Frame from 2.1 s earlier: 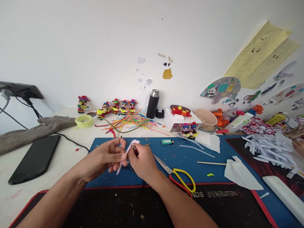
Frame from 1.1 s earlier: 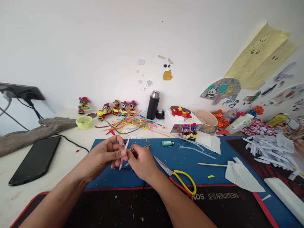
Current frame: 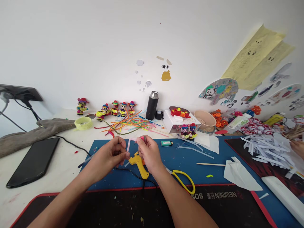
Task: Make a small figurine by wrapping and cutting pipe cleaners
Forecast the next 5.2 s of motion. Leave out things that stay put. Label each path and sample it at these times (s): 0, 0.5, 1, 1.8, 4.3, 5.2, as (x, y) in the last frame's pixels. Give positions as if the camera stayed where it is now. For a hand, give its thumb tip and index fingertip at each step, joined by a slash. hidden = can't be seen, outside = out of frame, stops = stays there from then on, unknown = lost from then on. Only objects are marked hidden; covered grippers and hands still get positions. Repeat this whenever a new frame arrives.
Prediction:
pale pink pipe cleaner: (128, 146) (127, 147) (124, 150) (122, 151) (118, 140) (119, 140)
pink lighter: (143, 139) (141, 141) (138, 143) (137, 143) (131, 150) (131, 150)
left hand: (133, 152)/(124, 148) (132, 145)/(129, 148) (130, 142)/(125, 152) (130, 143)/(122, 149) (120, 137)/(117, 144) (120, 138)/(120, 142)
right hand: (136, 137)/(139, 144) (134, 139)/(139, 147) (131, 143)/(134, 150) (131, 142)/(133, 148) (123, 149)/(124, 158) (124, 148)/(131, 159)

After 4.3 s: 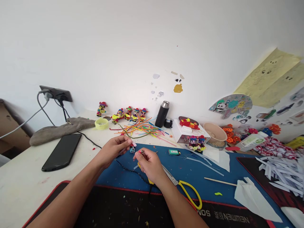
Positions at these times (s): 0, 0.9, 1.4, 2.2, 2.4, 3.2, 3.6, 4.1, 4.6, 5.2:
pale pink pipe cleaner: (133, 142) (133, 142) (135, 144) (136, 147) (136, 147) (136, 149) (135, 150) (135, 152) (133, 155) (132, 157)
pink lighter: (143, 153) (142, 154) (142, 157) (140, 159) (140, 159) (141, 158) (140, 158) (139, 159) (138, 160) (135, 163)
left hand: (135, 140)/(130, 146) (135, 141)/(133, 145) (137, 143)/(134, 147) (137, 146)/(135, 149) (137, 146)/(135, 149) (137, 148)/(135, 150) (137, 148)/(134, 151) (137, 148)/(133, 153) (135, 151)/(132, 154) (135, 153)/(132, 156)
right hand: (136, 151)/(136, 160) (137, 151)/(141, 162) (136, 153)/(140, 163) (134, 157)/(139, 165) (134, 158)/(139, 166) (135, 157)/(139, 164) (135, 157)/(139, 165) (133, 158)/(139, 166) (133, 159)/(139, 167) (131, 164)/(135, 170)

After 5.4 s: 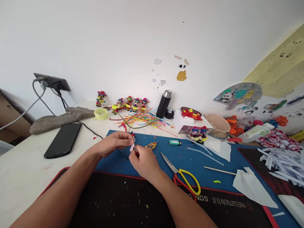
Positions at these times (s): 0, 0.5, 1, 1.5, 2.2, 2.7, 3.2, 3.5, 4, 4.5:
pale pink pipe cleaner: (132, 147) (132, 147) (132, 147) (132, 139) (132, 140) (133, 140) (132, 142) (133, 142) (131, 146) (134, 142)
pink lighter: (136, 151) (136, 152) (135, 152) (139, 149) (146, 140) (147, 139) (146, 139) (146, 139) (145, 141) (147, 139)
left hand: (135, 143)/(132, 146) (135, 143)/(132, 147) (136, 143)/(133, 146) (134, 135)/(131, 140) (138, 135)/(135, 139) (138, 133)/(136, 139) (139, 136)/(133, 141) (140, 137)/(133, 141) (140, 138)/(134, 143) (140, 137)/(134, 144)
right hand: (133, 152)/(135, 158) (132, 153)/(135, 158) (132, 153)/(133, 158) (132, 148)/(139, 154) (139, 138)/(139, 142) (141, 139)/(141, 142) (140, 139)/(139, 142) (140, 139)/(139, 142) (140, 141)/(141, 144) (141, 139)/(142, 143)

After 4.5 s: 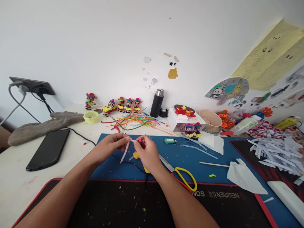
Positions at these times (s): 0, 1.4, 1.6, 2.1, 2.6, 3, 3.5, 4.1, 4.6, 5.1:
pale pink pipe cleaner: (128, 145) (131, 147) (130, 139) (130, 138) (136, 134) (135, 135) (138, 135) (129, 130) stops
left hand: (133, 139)/(128, 147) (132, 140)/(128, 145) (125, 130)/(120, 134) (140, 150)/(137, 153) (135, 141)/(133, 146) (132, 138)/(129, 144) (133, 139)/(129, 146) (128, 133)/(123, 141) stops
right hand: (135, 141)/(136, 145) (132, 143)/(132, 148) (135, 139)/(136, 144) (136, 137)/(138, 142) (136, 137)/(138, 142) (134, 138)/(136, 143) (135, 137)/(138, 143) (135, 137)/(136, 142) (131, 141)/(130, 147) (130, 141)/(132, 152)

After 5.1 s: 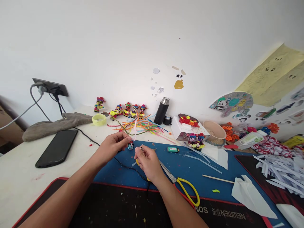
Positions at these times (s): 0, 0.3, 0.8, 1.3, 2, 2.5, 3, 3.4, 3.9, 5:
pale pink pipe cleaner: (135, 134) (137, 136) (139, 140) (141, 142) (141, 143) (141, 144) (141, 145) (140, 143) stops
left hand: (134, 138)/(127, 145) (136, 139)/(130, 146) (137, 143)/(132, 149) (139, 143)/(132, 150) (139, 145)/(134, 151) (138, 145)/(133, 151) (138, 148)/(132, 153) (138, 146)/(132, 152) (139, 145)/(133, 152) (137, 145)/(131, 151)
right hand: (136, 146)/(136, 158) (134, 148)/(140, 161) (134, 153)/(138, 162) (134, 154)/(137, 162) (134, 153)/(137, 162) (135, 152)/(138, 161) (136, 152)/(139, 160) (134, 152)/(139, 161) (133, 154)/(138, 162) (133, 151)/(139, 160)

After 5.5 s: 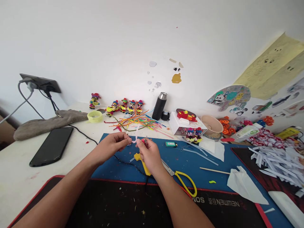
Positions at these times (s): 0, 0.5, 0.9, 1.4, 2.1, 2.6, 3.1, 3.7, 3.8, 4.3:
pale pink pipe cleaner: (136, 137) (139, 138) (134, 149) (135, 137) (137, 138) (134, 146) (132, 146) (132, 149) stops
pink lighter: (144, 142) (146, 140) (142, 143) (148, 138) (149, 138) (147, 139) stops
left hand: (135, 141)/(127, 146) (135, 139)/(131, 145) (135, 142)/(139, 141) (134, 140)/(132, 143) (134, 142)/(134, 142) (137, 139)/(134, 145) (139, 141)/(131, 147) stops
right hand: (137, 139)/(138, 147) (137, 138)/(143, 146) (133, 142)/(139, 149) (142, 134)/(140, 142) (141, 136)/(144, 142) (140, 137)/(144, 145) (140, 138)/(140, 144) (137, 140)/(139, 145) (137, 140)/(139, 146) (138, 139)/(138, 141)

